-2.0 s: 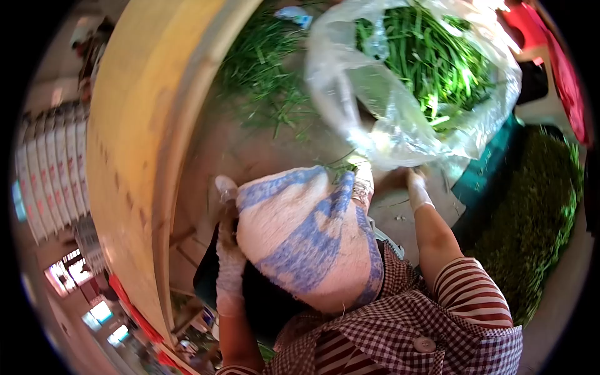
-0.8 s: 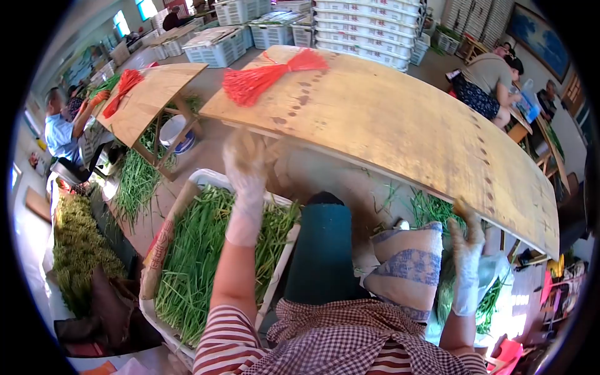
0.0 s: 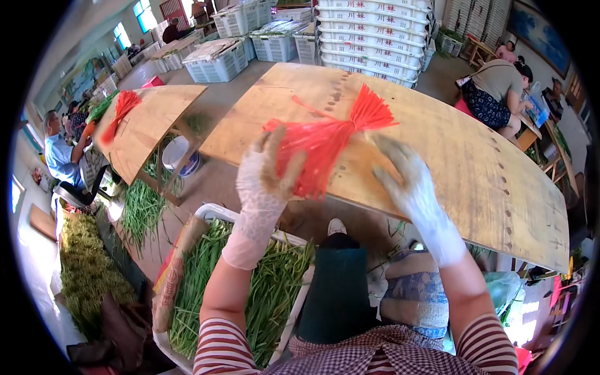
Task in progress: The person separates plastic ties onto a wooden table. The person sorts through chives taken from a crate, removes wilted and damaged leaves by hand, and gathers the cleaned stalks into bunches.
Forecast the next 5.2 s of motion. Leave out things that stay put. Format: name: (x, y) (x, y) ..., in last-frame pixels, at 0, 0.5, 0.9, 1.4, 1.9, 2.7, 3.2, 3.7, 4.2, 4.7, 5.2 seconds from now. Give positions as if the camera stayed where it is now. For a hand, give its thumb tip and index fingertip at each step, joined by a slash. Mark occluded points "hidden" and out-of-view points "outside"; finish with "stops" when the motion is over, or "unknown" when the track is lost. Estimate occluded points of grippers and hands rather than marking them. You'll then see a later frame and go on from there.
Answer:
bundle of red plastic ties: (330, 137) (329, 139) (325, 137) (215, 184) (291, 241) (327, 123) (333, 126) stops
single red plastic tie: (312, 109) (311, 112) (284, 110) (216, 113) (241, 91) (295, 122) (383, 228) (476, 187) stops
left hand: (292, 151)/(275, 127) (294, 104)/(296, 92) (237, 99)/(237, 95) (207, 93)/(211, 97) (130, 18)/outside (271, 137)/(275, 136) (294, 243)/(301, 231) (454, 175)/(454, 167) unknown
right hand: (377, 171)/(374, 141) (349, 134)/(344, 119) (349, 134)/(345, 118) (343, 149)/(345, 112) (310, 188)/(299, 146) (372, 119)/(374, 94) (388, 100)/(373, 86) (521, 208)/(522, 196) unknown

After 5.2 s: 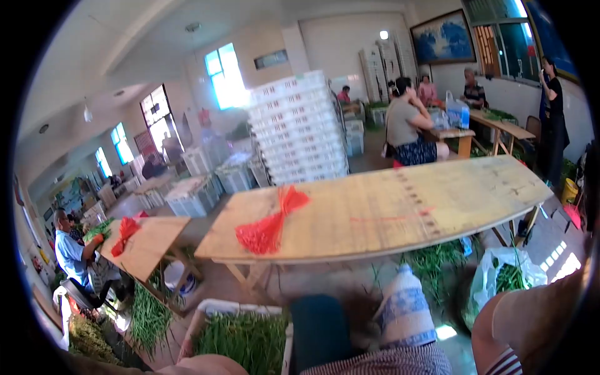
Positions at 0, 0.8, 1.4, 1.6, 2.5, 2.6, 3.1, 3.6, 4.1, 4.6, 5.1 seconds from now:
few loose chive stalks: hidden hidden hidden hidden hidden hidden hidden hidden (190, 361) (290, 294) (320, 279)
left hand: (199, 295)/(187, 274) (232, 274)/(227, 252) (232, 281)/(230, 257) (229, 280)/(227, 256) outside outside outside outside (194, 366)/(196, 367) (177, 336)/(187, 340) (305, 276)/(308, 275)

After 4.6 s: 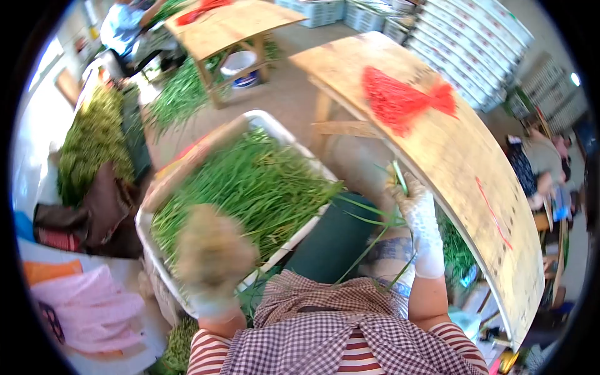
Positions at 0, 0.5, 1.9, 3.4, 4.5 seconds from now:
few loose chive stalks: (390, 211) (437, 232) (427, 239) (506, 220) (508, 222)
left hand: (210, 230)/(225, 236) (435, 223)/(432, 218) (439, 232)/(434, 244) (492, 228)/(491, 222) (489, 235)/(493, 226)
right hand: (389, 183)/(384, 180) (463, 205)/(437, 189) (465, 238)/(471, 234) (504, 251)/(502, 256) (501, 254)/(506, 253)

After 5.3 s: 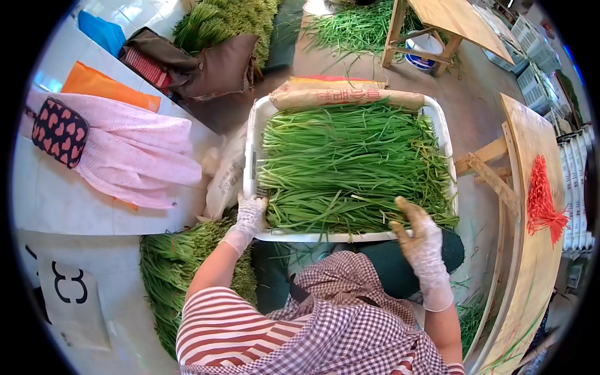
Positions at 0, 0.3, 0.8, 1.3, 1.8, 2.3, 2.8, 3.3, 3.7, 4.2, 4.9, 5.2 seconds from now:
bundle of red plastic ties: (543, 202) (543, 202) (543, 202) (543, 202) (543, 202) (543, 202) (543, 202) (543, 202) (562, 173) (583, 219) stops
large bunch of chives: (333, 211) (322, 202) (315, 191) (352, 171) (343, 193) (496, 182) (472, 262) hidden hidden (538, 288) hidden hidden
left hand: (269, 222)/(264, 197) (276, 201)/(277, 180) (296, 199)/(284, 163) (267, 197)/(249, 167) (333, 180)/(331, 169) (264, 182)/(256, 179) (302, 162)/(287, 141) (538, 253)/(553, 244) (549, 190)/(557, 173) (502, 291)/(501, 315) unknown
right hand: (395, 224)/(403, 199) (306, 215)/(304, 158) (305, 203)/(306, 152) (347, 161)/(353, 132) (335, 193)/(335, 170) (565, 207)/(568, 178) (548, 314)/(561, 300) unknown

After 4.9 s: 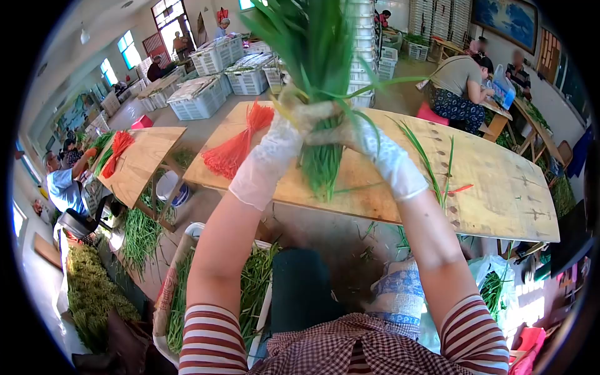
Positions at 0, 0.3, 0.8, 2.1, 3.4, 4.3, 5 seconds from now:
large bunch of chives: (317, 84) (317, 79) (361, 96) (310, 254) (335, 284) (322, 253) (289, 250)
left hand: (338, 98)/(327, 71) (336, 67)/(319, 50) (253, 114)/(258, 92) (274, 233)/(275, 232) (302, 250)/(298, 229) (262, 233)/(266, 242) (220, 234)/(225, 244)
right hand: (312, 144)/(319, 92) (298, 133)/(310, 83) (329, 117)/(335, 105) (380, 265)/(385, 247) (410, 273)/(393, 260) (404, 275)/(395, 264) (420, 266)/(422, 260)

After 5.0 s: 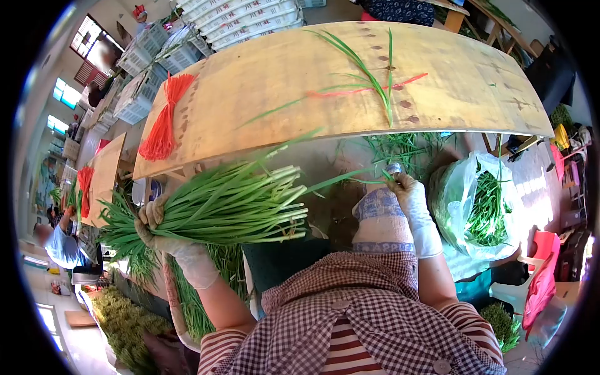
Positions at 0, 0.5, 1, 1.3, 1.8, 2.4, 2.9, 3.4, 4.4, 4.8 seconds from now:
large bunch of chives: (211, 208) (224, 212) (233, 217) (223, 219) (235, 223) (243, 226) (232, 226) (219, 227) (229, 225) (241, 226)
left hand: (138, 219)/(149, 226) (156, 213)/(165, 220) (163, 212)/(172, 219) (154, 216)/(163, 222) (160, 214)/(170, 220) (157, 215)/(167, 219) (170, 221)/(180, 208) (190, 234)/(201, 214) (195, 229)/(206, 209) (181, 207)/(192, 197)
right hand: (386, 181)/(387, 173) (337, 204)/(330, 198) (312, 218)/(308, 208) (362, 195)/(362, 181) (318, 228)/(313, 216) (309, 201)/(305, 192) (339, 194)/(336, 181) (358, 186)/(352, 181) (331, 190)/(330, 164) (308, 195)/(299, 180)

